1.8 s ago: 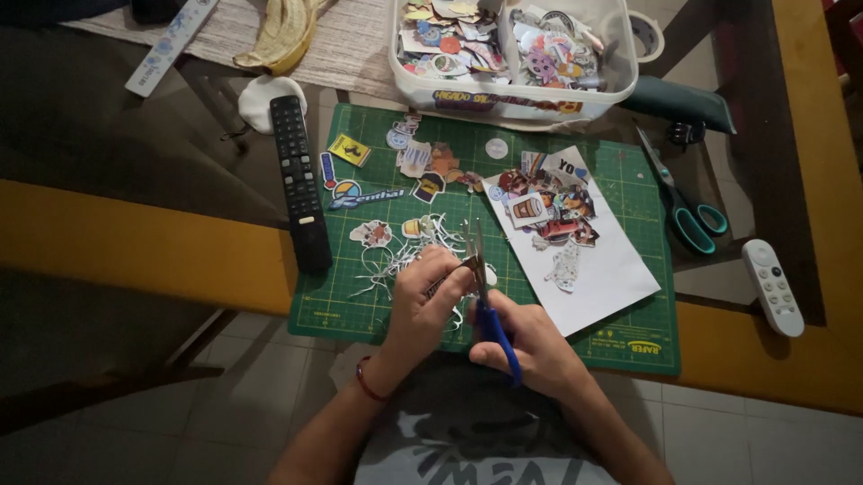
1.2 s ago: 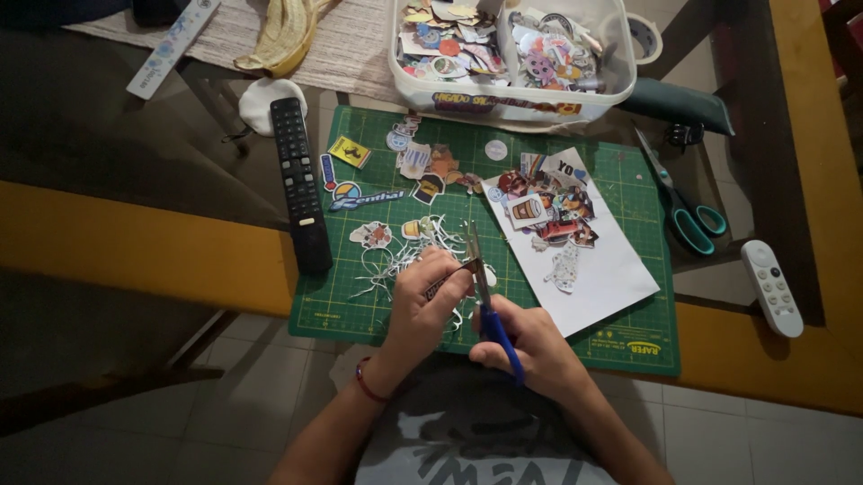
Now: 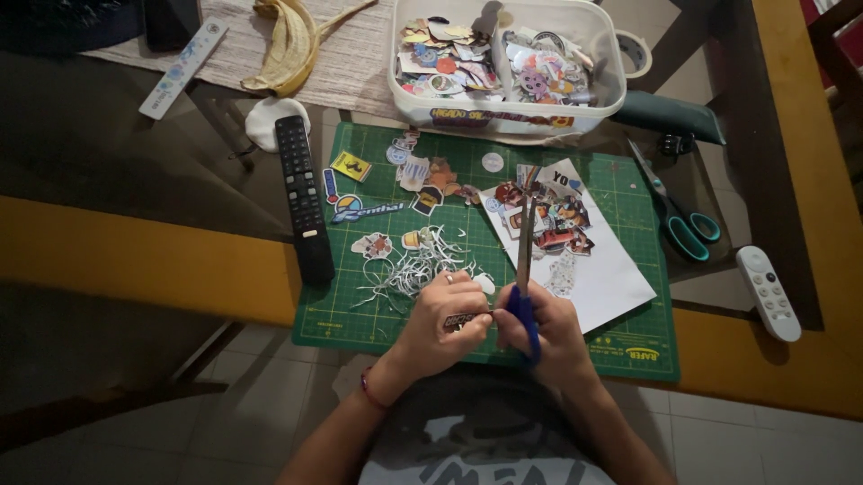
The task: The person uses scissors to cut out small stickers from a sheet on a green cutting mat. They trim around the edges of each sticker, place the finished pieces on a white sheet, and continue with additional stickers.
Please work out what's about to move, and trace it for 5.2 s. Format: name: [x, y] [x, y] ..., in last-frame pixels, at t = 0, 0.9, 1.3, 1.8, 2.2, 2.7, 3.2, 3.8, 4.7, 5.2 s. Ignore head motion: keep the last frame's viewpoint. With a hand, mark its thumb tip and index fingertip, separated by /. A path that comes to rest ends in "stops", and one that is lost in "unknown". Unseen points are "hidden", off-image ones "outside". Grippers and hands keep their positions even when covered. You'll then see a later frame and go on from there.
blue-handled scissors: [522, 273] [528, 279] [528, 281] [497, 308] [483, 317] stops
black NASCAR sticker: [468, 319] [501, 280] [499, 280] [453, 255] [449, 254] [453, 255] [454, 256] [463, 263] [453, 254] [454, 256]
left hand: [485, 322]/[473, 323] [487, 295]/[483, 293] [486, 299]/[483, 294] [457, 278]/[452, 281] [453, 275]/[450, 280] [456, 278]/[450, 284] [457, 279]/[450, 285] [467, 284]/[464, 284] [457, 275]/[452, 280] [459, 278]/[453, 280]
right hand: [498, 314]/[499, 309] [500, 313]/[502, 312] [502, 313]/[500, 310] [482, 348]/[491, 332] [475, 378]/[485, 345] stops

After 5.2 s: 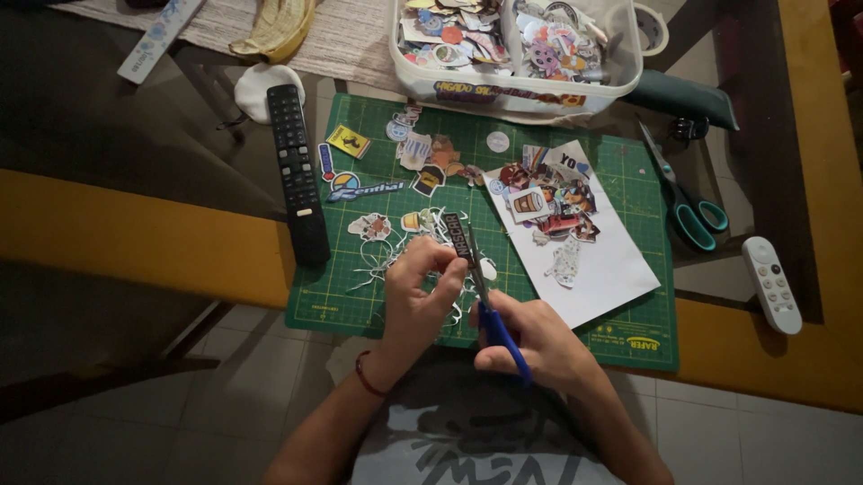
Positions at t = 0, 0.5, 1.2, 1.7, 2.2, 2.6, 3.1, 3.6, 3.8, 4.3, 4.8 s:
black NASCAR sticker: [457, 240] [459, 240] [464, 246] [470, 249] [476, 254] [478, 256] [483, 261] [474, 270] [473, 268] [472, 268] [451, 255]
left hand: [461, 263]/[455, 265] [462, 264]/[455, 269] [466, 270]/[459, 273] [469, 275]/[461, 277] [477, 282]/[470, 282] [479, 283]/[472, 280] [480, 279]/[473, 271] [467, 262]/[462, 264] [466, 261]/[461, 263] [464, 260]/[463, 259] [455, 256]/[459, 250]
right hand: [477, 364]/[481, 328] [472, 363]/[485, 331] [471, 356]/[482, 323] [469, 346]/[482, 321] [472, 341]/[480, 314] [472, 336]/[482, 317] [473, 341]/[490, 323] [467, 348]/[485, 327] [465, 345]/[481, 327] [466, 341]/[481, 327] [473, 341]/[487, 325]

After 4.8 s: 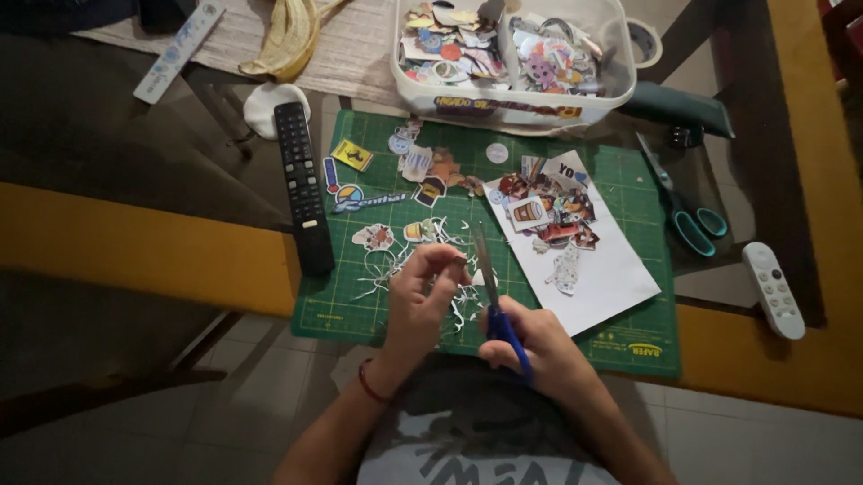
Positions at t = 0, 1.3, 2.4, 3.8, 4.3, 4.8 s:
blue-handled scissors: [494, 303] [495, 303] [558, 268] [555, 294] stops
black NASCAR sticker: [453, 264] [472, 266] [504, 290] [565, 237] stops
left hand: [457, 265]/[461, 260] [468, 269]/[472, 253] [499, 298]/[502, 269] [426, 208]/[440, 181] [429, 203]/[433, 175] [437, 197]/[431, 172]
right hand: [476, 349]/[490, 333] [482, 353]/[492, 326] [515, 294]/[526, 269] [520, 316]/[533, 290] stops

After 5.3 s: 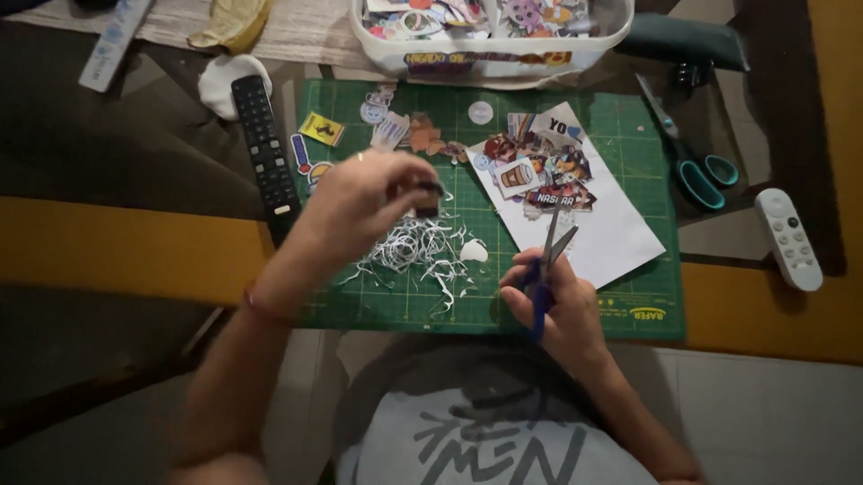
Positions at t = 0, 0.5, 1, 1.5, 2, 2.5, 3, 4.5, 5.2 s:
blue-handled scissors: [545, 269] [557, 254] [557, 237] [558, 237] [547, 243] [477, 285] [482, 289] [492, 296] [490, 306]
navy and yellow jersey sticker: [426, 199] [466, 248] [487, 253] [482, 258] [476, 250] [440, 232] [449, 238] [426, 222] [420, 220]
left hand: [427, 197]/[427, 181] [460, 239]/[454, 212] [475, 266]/[465, 242] [475, 270]/[469, 273] [466, 260]/[465, 261] [433, 239]/[440, 247] [443, 245]/[433, 258] [420, 226]/[427, 246] [415, 225]/[428, 236]
right hand: [506, 291]/[521, 260] [516, 294]/[520, 256] [508, 262]/[522, 232] [505, 268]/[518, 238] [499, 279]/[509, 245] [464, 339]/[466, 304] [472, 346]/[471, 311] [497, 355]/[481, 326] [496, 367]/[489, 338]

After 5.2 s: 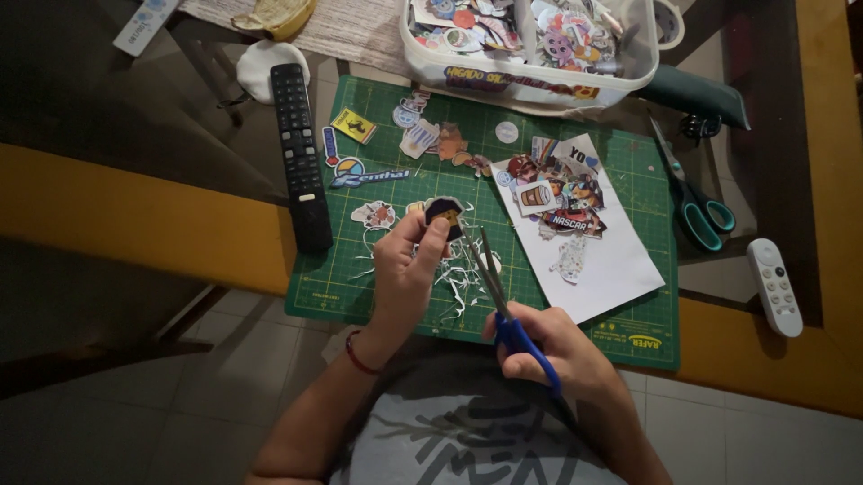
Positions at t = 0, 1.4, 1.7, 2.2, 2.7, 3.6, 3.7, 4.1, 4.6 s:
blue-handled scissors: [503, 310] [513, 301] [574, 260] [589, 268] [637, 255] [579, 253] [578, 251] [582, 252] [583, 257]
navy and yellow jersey sticker: [444, 220] [447, 222] [472, 246] [526, 284] [572, 279] [527, 278] stops
left hand: [440, 223]/[449, 236] [443, 226]/[452, 238] [468, 249]/[460, 260] [515, 299]/[500, 292] [516, 282]/[507, 275] [514, 296]/[509, 288] [515, 295]/[510, 287] [511, 297]/[509, 288] [506, 291]/[506, 284]
right hand: [507, 368]/[496, 343] [513, 360]/[500, 335] [521, 298]/[533, 260] [539, 289]/[555, 257] [581, 279]/[601, 254] [530, 277]/[544, 252] [528, 280]/[543, 254] [530, 276]/[547, 251] [530, 276]/[548, 250]

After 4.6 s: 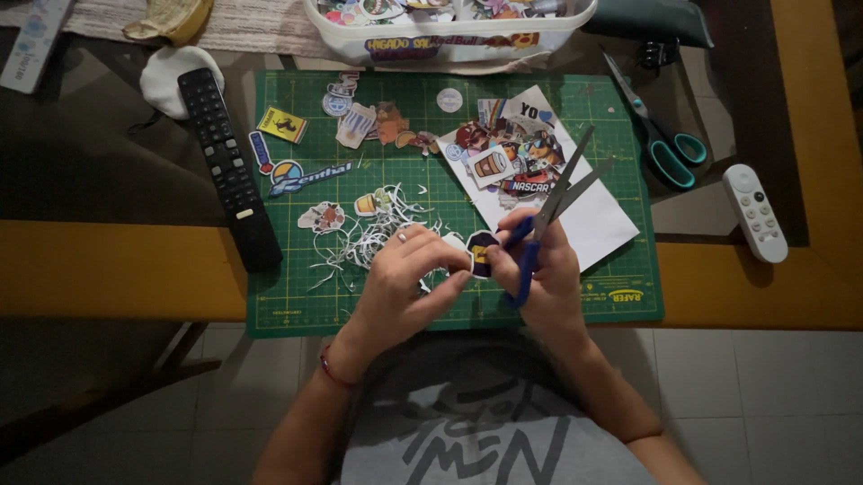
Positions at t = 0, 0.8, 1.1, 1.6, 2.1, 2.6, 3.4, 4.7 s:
blue-handled scissors: [542, 224] [525, 257] [525, 246] [520, 249] [524, 243] [533, 242] [553, 232] [601, 218]
navy and yellow jersey sticker: [483, 255] [454, 243] [459, 250] [460, 251] [462, 252] [464, 254] [484, 255] [553, 217]
left hand: [463, 276]/[461, 269] [453, 266]/[450, 260] [455, 264]/[452, 256] [455, 264]/[452, 256] [456, 265]/[451, 258] [458, 267]/[452, 262] [456, 267]/[451, 264] [423, 238]/[416, 236]
right hand: [490, 253]/[505, 222] [472, 264]/[495, 237] [475, 263]/[489, 237] [468, 262]/[490, 231] [472, 261]/[491, 231] [480, 262]/[496, 233] [500, 254]/[517, 217] [574, 221]/[615, 186]

